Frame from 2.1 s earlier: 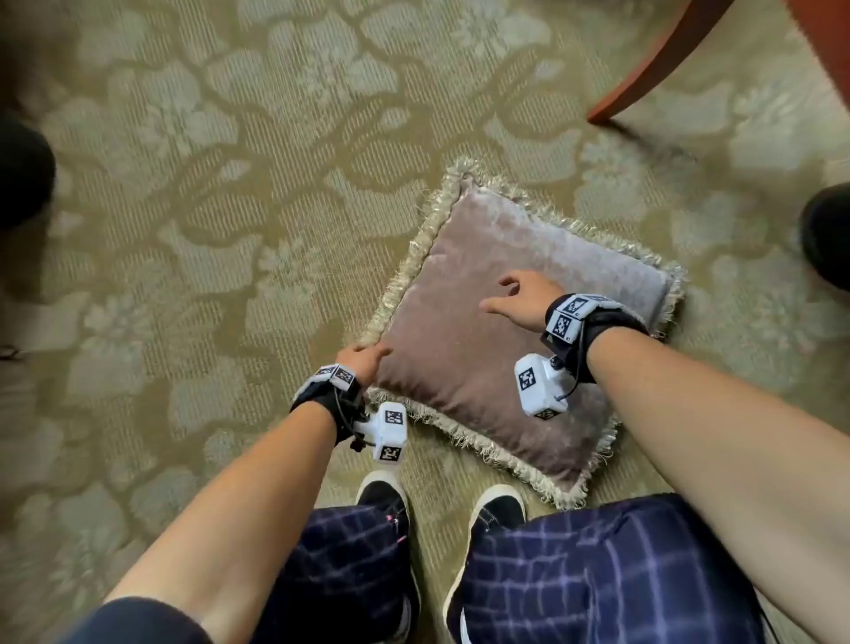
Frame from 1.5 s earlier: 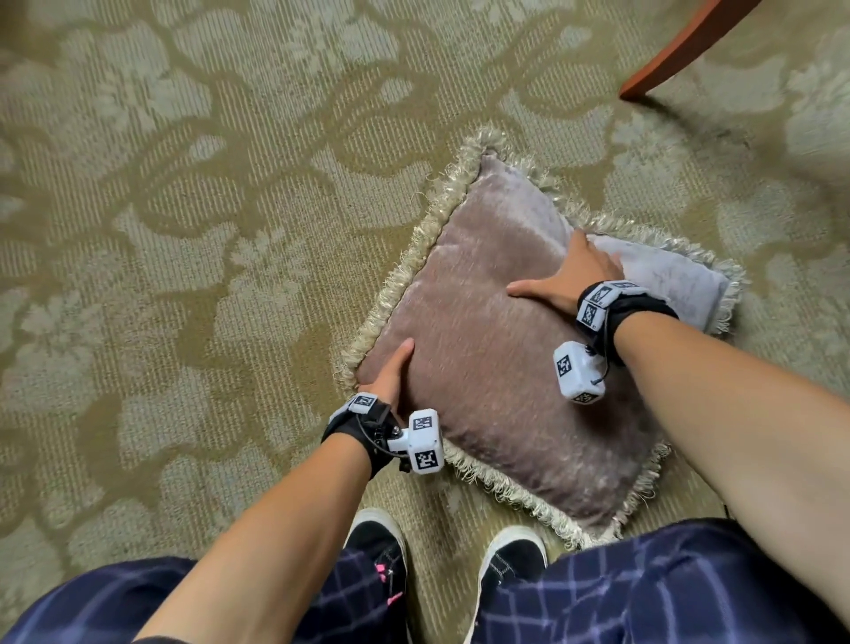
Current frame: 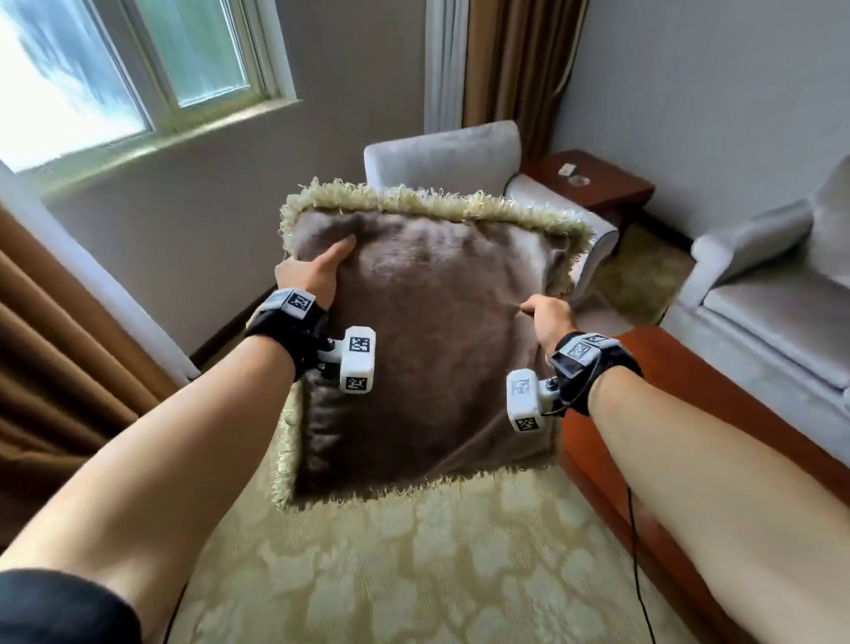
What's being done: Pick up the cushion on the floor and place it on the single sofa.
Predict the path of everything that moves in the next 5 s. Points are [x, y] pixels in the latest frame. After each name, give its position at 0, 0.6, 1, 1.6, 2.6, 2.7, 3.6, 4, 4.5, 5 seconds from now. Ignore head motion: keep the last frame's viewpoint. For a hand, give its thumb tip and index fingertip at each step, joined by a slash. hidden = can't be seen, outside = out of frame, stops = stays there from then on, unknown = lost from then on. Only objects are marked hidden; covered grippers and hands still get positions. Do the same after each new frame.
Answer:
mauve velvet fringed cushion: [425, 345] [498, 204] [486, 189] [505, 141] [488, 163] [484, 168] [476, 175] [473, 167] [470, 172] [470, 183]
left hand: [354, 229]/[329, 253] [480, 127]/[466, 128] [487, 142]/[481, 131] [493, 122]/[482, 125] [468, 149]/[461, 153] [463, 153]/[457, 156] [453, 157]/[447, 158] [452, 147]/[447, 151] [468, 169]/[468, 159] [470, 167]/[470, 157]
right hand: [522, 310]/[517, 313] [551, 151]/[582, 143] [507, 166]/[515, 162] [520, 127]/[527, 126] [491, 151]/[493, 150] [486, 155]/[493, 153] [481, 158]/[487, 156] [482, 153]/[486, 151] [480, 178]/[486, 172] [478, 225]/[489, 226]

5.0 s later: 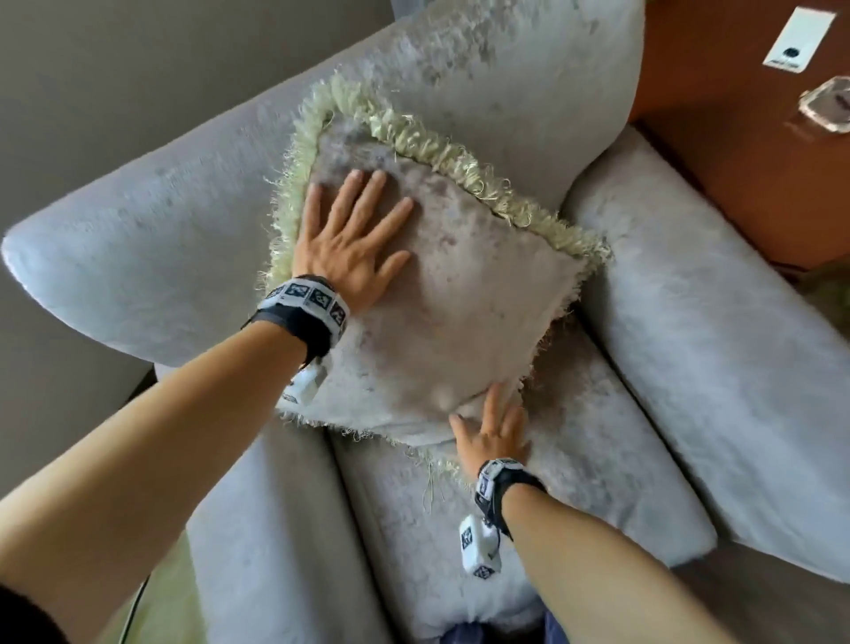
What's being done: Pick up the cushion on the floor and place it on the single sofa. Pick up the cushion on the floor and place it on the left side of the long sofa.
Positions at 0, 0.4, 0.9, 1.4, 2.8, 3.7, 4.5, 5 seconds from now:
mauve velvet fringed cushion: [422, 285] [422, 286] [426, 311] [412, 315] outside outside hidden hidden
mauve velvet fringed cushion: [728, 572] [728, 572] [728, 572] [728, 572] [728, 572] [728, 572] [716, 558] outside
left hand: [407, 249]/[405, 194] [423, 294]/[430, 237] [330, 233]/[318, 234] [295, 214]/[301, 215] unknown
right hand: [458, 409]/[498, 383] [431, 381]/[466, 335] [495, 281]/[507, 260] [464, 197]/[473, 213] unknown

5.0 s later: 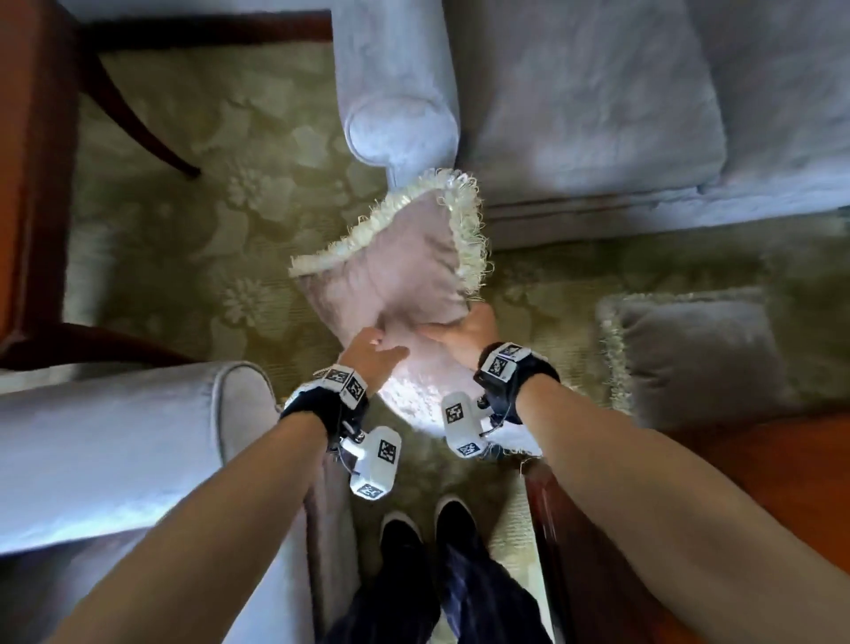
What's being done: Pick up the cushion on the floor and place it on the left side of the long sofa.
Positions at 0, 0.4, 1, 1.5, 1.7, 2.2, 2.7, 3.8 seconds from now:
mauve velvet fringed cushion: [412, 312] [492, 130] outside outside outside outside [519, 9] [501, 26]
left hand: [407, 344]/[382, 334] outside unknown
right hand: [412, 327]/[433, 328] outside unknown

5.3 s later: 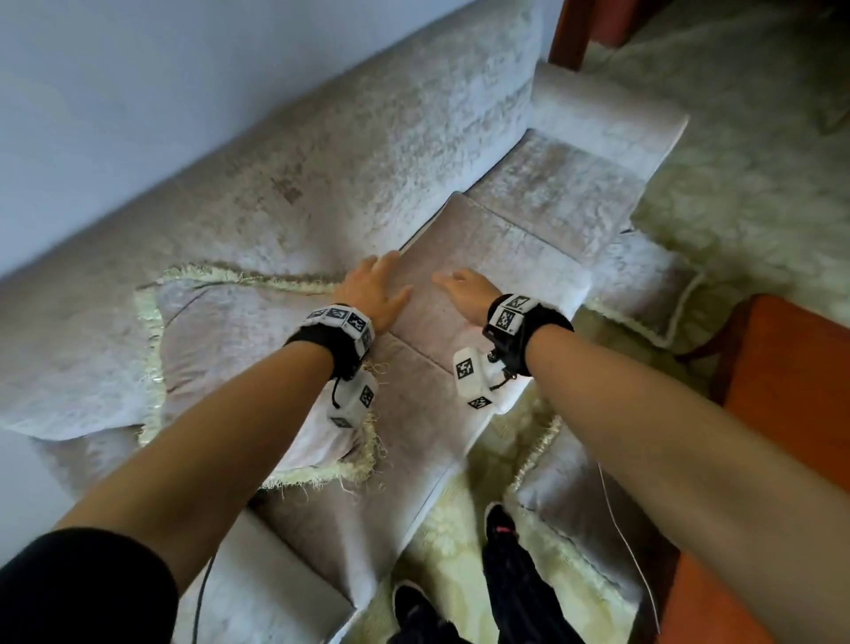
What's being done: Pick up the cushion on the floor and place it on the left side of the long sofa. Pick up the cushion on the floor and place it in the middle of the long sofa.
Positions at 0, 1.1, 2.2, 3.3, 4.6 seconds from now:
mauve velvet fringed cushion: [584, 511] [584, 511] [594, 509] [646, 328] [574, 148]
left hand: [410, 286]/[394, 253] [686, 280]/[663, 284] [567, 428]/[546, 431] [678, 294]/[635, 290] [559, 117]/[552, 116]
right hand: [431, 273]/[450, 274] [725, 304]/[723, 318] [595, 416]/[614, 420] [699, 287]/[712, 284] [590, 85]/[603, 81]

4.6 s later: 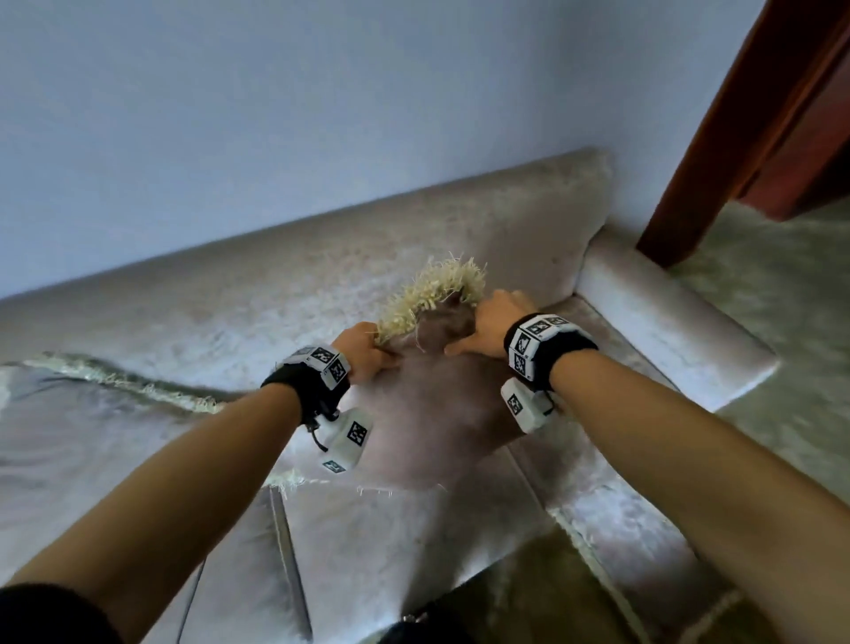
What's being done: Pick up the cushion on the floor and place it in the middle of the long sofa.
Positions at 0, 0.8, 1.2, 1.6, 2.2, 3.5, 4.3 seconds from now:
mauve velvet fringed cushion: [432, 398] [373, 369] [365, 377] [367, 382] [365, 388] [363, 378] [371, 357]
left hand: [399, 362]/[391, 358] [329, 295]/[320, 294] [311, 293]/[307, 297] [301, 291]/[303, 295] [331, 297]/[320, 278] [321, 376]/[322, 347] [434, 298]/[416, 283]
right hand: [440, 342]/[483, 335] [369, 282]/[391, 284] [353, 279]/[372, 285] [355, 282]/[367, 284] [425, 323]/[452, 345] [401, 484]/[391, 465] [445, 298]/[453, 301]

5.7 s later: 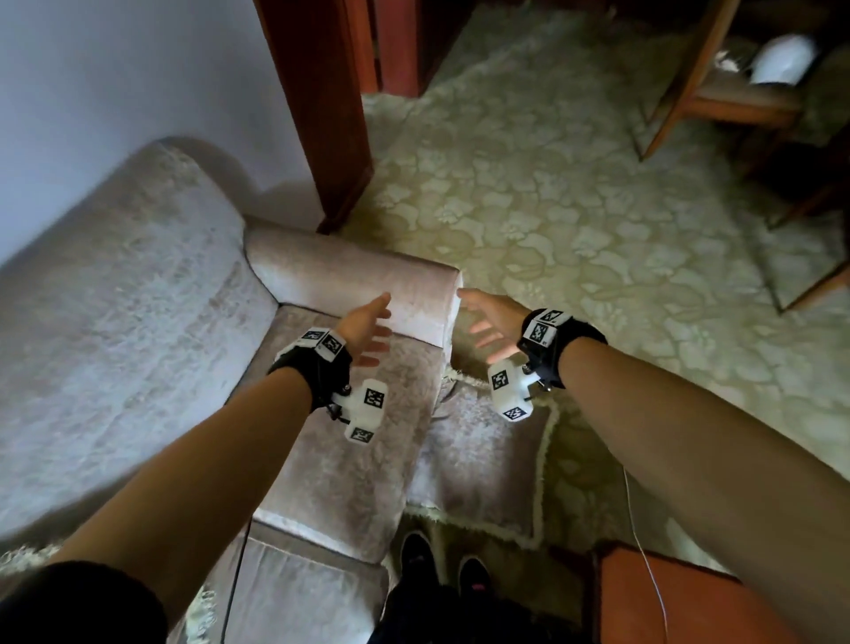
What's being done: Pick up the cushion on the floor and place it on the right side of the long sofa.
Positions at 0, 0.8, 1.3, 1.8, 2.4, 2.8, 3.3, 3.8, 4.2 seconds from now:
mauve velvet fringed cushion: [481, 458] [481, 458] [481, 458] [481, 458] [486, 459] [497, 461] [508, 432] [470, 325] [346, 268]
left hand: [389, 294]/[395, 318] [467, 339]/[467, 354] [472, 407]/[463, 414] [452, 424]/[439, 417] [448, 422]/[443, 428] [464, 418]/[453, 424] [474, 378]/[452, 369] [423, 239]/[409, 262] [293, 167]/[290, 198]
right hand: [453, 289]/[464, 306] [530, 342]/[529, 361] [535, 402]/[532, 412] [492, 396]/[489, 400] [466, 413]/[476, 409] [482, 428]/[486, 430] [514, 404]/[526, 407] [484, 282]/[501, 274] [344, 211]/[352, 197]

